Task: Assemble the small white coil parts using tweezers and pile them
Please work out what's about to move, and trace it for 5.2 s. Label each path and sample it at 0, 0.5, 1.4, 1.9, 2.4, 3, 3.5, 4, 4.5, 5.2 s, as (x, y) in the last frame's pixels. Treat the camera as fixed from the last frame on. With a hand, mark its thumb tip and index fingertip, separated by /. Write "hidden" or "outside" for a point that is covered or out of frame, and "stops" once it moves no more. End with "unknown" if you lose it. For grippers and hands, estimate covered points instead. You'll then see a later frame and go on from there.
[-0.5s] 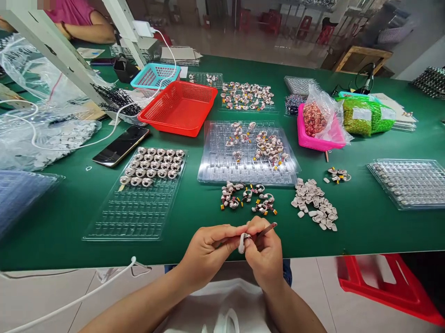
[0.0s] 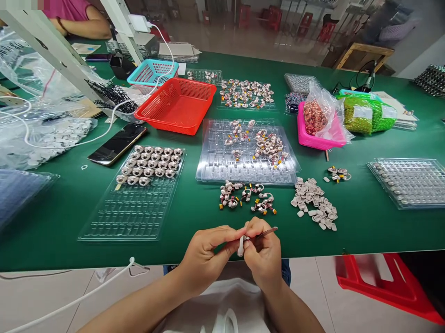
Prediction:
metal tweezers: (266, 233) (257, 229) (253, 227) (260, 242) (261, 237) (260, 232) (264, 233) (261, 226) stops
white C-shaped earbud part: (242, 245) (240, 236) (234, 240) (234, 238) (236, 238) (239, 239) (243, 246) (245, 236) stops
left hand: (241, 242)/(254, 236) (241, 234)/(248, 225) (236, 233)/(242, 232) (235, 235)/(240, 230) (231, 233)/(246, 227) (235, 236)/(244, 231) (244, 244)/(247, 238) (245, 237)/(251, 229) (242, 239)/(246, 233) (236, 237)/(245, 231)
right hand: (242, 240)/(250, 242) (241, 236)/(244, 236) (239, 242)/(235, 242) (241, 241)/(240, 243) (242, 237)/(241, 243) (241, 234)/(243, 239) (246, 244)/(249, 243) (246, 235)/(248, 233) stops

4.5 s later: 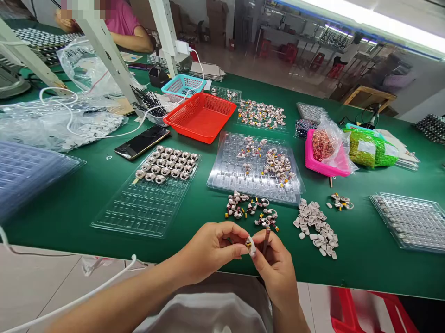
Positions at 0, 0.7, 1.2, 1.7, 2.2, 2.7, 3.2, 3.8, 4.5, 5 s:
metal tweezers: (266, 242) (266, 242) (268, 251) (261, 252) (294, 253) (280, 258) (278, 260) (277, 256) (273, 245) (280, 255)
white C-shaped earbud part: (251, 246) (249, 245) (249, 253) (245, 251) (237, 238) (237, 236) (236, 237) (236, 237) (235, 242) (237, 241)
left hand: (248, 249)/(252, 243) (242, 246)/(252, 241) (241, 251)/(251, 249) (247, 252)/(248, 246) (242, 237)/(240, 235) (239, 235)/(239, 230) (240, 235)/(240, 230) (241, 234)/(240, 230) (240, 236)/(240, 232) (244, 241)/(241, 234)
right hand: (251, 247)/(250, 246) (252, 245)/(251, 244) (249, 251)/(250, 253) (246, 250)/(248, 257) (293, 251)/(276, 240) (274, 261)/(272, 249) (271, 260)/(268, 252) (272, 258)/(268, 253) (273, 245)/(267, 244) (271, 256)/(266, 252)

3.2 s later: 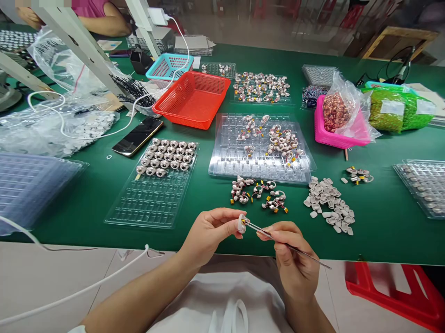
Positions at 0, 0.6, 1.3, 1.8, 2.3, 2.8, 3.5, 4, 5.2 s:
metal tweezers: (287, 245) (285, 241) (281, 230) (289, 240) (290, 235) (270, 278) (353, 234) (311, 204) (276, 237)
white C-shaped earbud part: (241, 224) (241, 223) (240, 229) (241, 228) (242, 233) (244, 228) (255, 223) (259, 220) (247, 225)
left hand: (244, 222)/(245, 216) (245, 221)/(245, 217) (244, 223)/(245, 218) (248, 228)/(246, 220) (246, 231)/(247, 227) (246, 226)/(247, 224) (259, 222)/(258, 225) (263, 221)/(262, 224) (251, 223)/(251, 220)
right hand: (279, 245)/(275, 237) (280, 243)/(274, 239) (281, 230)/(274, 229) (279, 241)/(272, 238) (281, 236)/(273, 236) (266, 271)/(249, 267) (341, 232)/(328, 222) (311, 204)/(304, 207) (258, 232)/(255, 227)

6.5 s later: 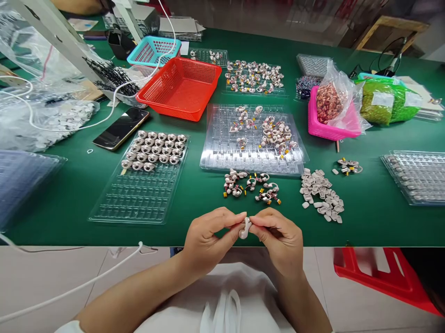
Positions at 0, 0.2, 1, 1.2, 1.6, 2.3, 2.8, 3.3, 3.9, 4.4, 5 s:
metal tweezers: (274, 231) (274, 232) (275, 228) (276, 227) (277, 229) (272, 223) (270, 231) (269, 238) (271, 240) (280, 256) (263, 237)
white C-shaped earbud part: (245, 228) (245, 229) (247, 230) (248, 230) (248, 229) (254, 230) (251, 240) (244, 240) (257, 243) (257, 252) (248, 232)
small white plastic cover: (248, 221) (248, 222) (250, 222) (251, 223) (252, 222) (253, 223) (252, 231) (247, 230) (253, 233) (252, 243) (252, 234)
left hand: (243, 226)/(254, 218) (242, 227)/(253, 218) (243, 228)/(256, 218) (243, 227)/(257, 218) (244, 227)/(257, 218) (244, 231)/(260, 218) (242, 236)/(258, 227) (244, 236)/(251, 229) (255, 254)/(249, 214) (257, 261)/(266, 229) (252, 247)/(256, 225)
right hand: (250, 228)/(251, 222) (250, 228)/(251, 224) (253, 229)/(254, 226) (253, 229)/(256, 228) (254, 229)/(257, 229) (252, 227)/(248, 222) (250, 235)/(247, 229) (248, 237)/(245, 231) (250, 242)/(243, 232) (253, 252)/(244, 243) (250, 230)/(243, 226)

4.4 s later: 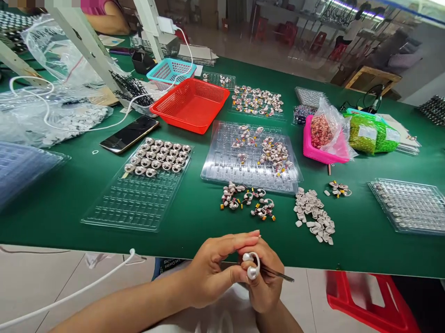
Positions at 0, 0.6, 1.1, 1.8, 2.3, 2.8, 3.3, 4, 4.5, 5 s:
metal tweezers: (273, 272) (257, 252) (252, 255) (251, 281) (254, 287) (255, 250) (250, 256) (290, 240) (271, 225) (260, 233)
white C-shaped earbud part: (252, 265) (244, 245) (243, 241) (242, 253) (236, 255) (144, 176) (159, 170) stops
white C-shaped earbud part: (258, 212) (258, 212) (258, 212) (258, 212) (258, 212) (258, 212) (258, 212) (258, 212) (258, 213) (243, 231)
small white plastic cover: (247, 257) (247, 247) (246, 240) (245, 248) (242, 249) hidden hidden hidden hidden hidden
left hand: (250, 276)/(261, 243) (246, 261)/(252, 239) (244, 236)/(236, 240) (246, 245)/(240, 249) (243, 247)/(239, 251) (147, 177)/(153, 175) (156, 172)/(165, 173) (156, 184)/(167, 184) (237, 228)/(244, 213) (239, 233)/(243, 227)
right hand: (247, 266)/(238, 258) (245, 245)/(238, 239) (246, 246)/(244, 228) (244, 254)/(240, 239) (241, 252)/(235, 236) (243, 241)/(236, 226) (241, 246)/(232, 236) (276, 228)/(270, 222) (262, 216)/(257, 212) (250, 233)/(246, 230)

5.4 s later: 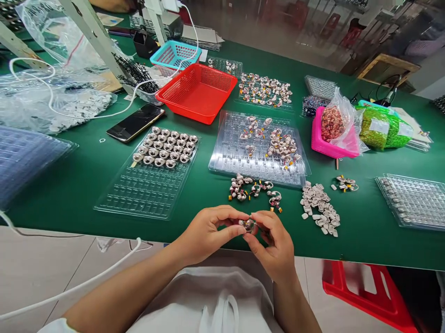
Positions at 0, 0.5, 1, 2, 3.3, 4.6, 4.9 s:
metal tweezers: (265, 233) (260, 227) (262, 226) (261, 239) (265, 241) (268, 240) (265, 243)
right hand: (248, 234)/(250, 218) (249, 228)/(246, 227) (250, 227)/(246, 230) (249, 228)/(247, 224) (252, 230)/(249, 226) stops

